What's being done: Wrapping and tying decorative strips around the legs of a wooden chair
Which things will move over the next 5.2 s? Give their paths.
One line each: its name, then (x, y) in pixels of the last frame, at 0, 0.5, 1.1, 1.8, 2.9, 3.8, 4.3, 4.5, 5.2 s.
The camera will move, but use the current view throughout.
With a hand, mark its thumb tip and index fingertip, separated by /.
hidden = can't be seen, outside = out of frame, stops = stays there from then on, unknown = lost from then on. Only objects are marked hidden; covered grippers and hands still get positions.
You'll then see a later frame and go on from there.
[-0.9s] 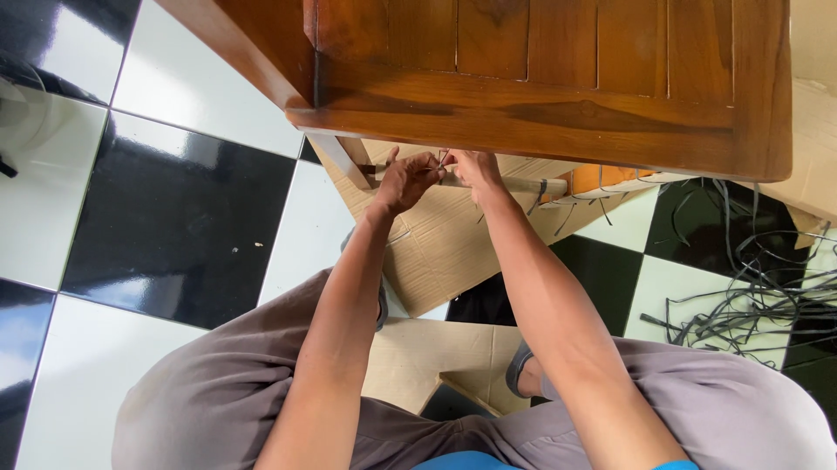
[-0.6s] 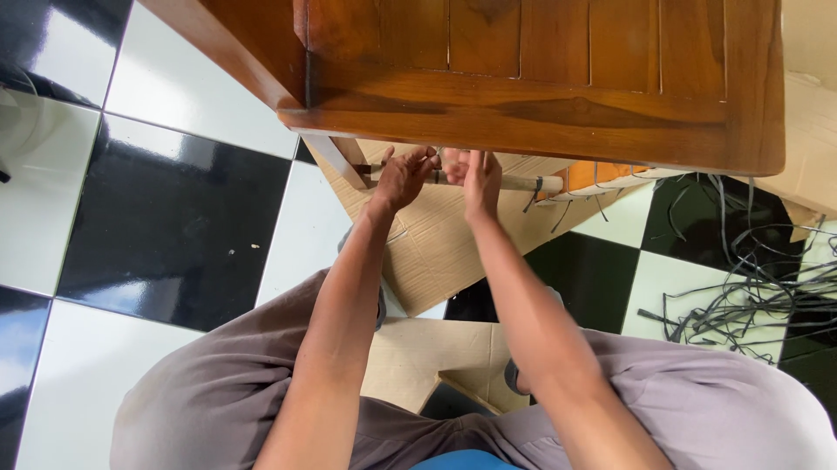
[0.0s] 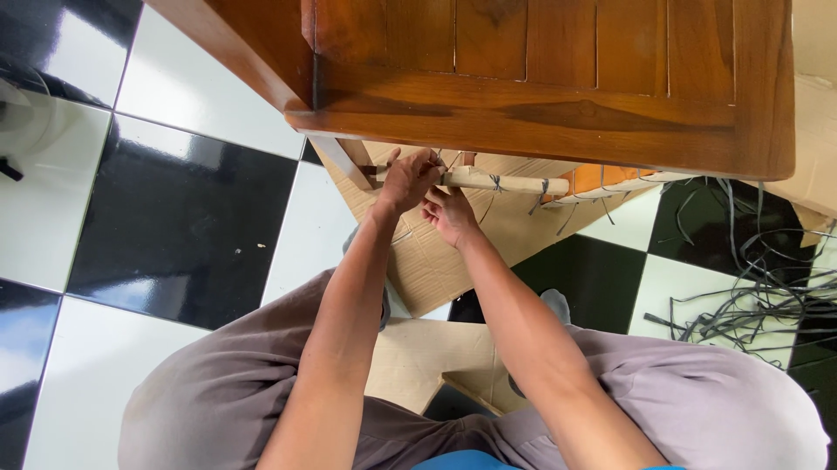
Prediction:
left hand: (438, 171)/(438, 166) (441, 170)/(439, 172) (440, 172)/(443, 166) (442, 179)/(442, 172) (441, 170)/(438, 160) (428, 152)/(426, 157) (423, 147)/(424, 152) (435, 154)/(433, 159) (437, 177)/(441, 163)
right hand: (427, 185)/(436, 178) (438, 198)/(442, 216) (437, 208)/(440, 196) (444, 183)/(441, 182) (445, 176)/(444, 175) (447, 193)/(446, 189) (443, 200)/(437, 189) (452, 185)/(450, 175) (442, 167)/(444, 167)

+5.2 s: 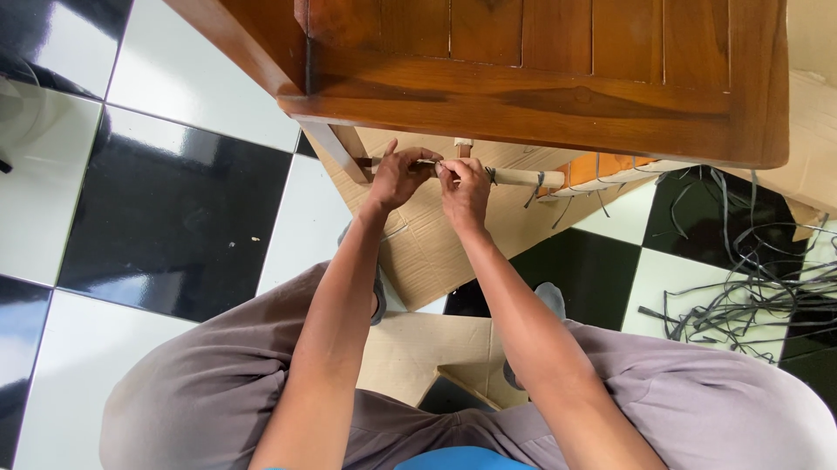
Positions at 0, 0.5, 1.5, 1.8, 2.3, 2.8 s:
thin black tying strip: (435, 166) (437, 165) (433, 169) (433, 171) (436, 176) (436, 183)
right hand: (439, 166)/(440, 166) (439, 166)/(446, 163) (442, 174)/(438, 169) (439, 173)/(437, 170) (440, 191)/(443, 190) (437, 207)/(440, 209)

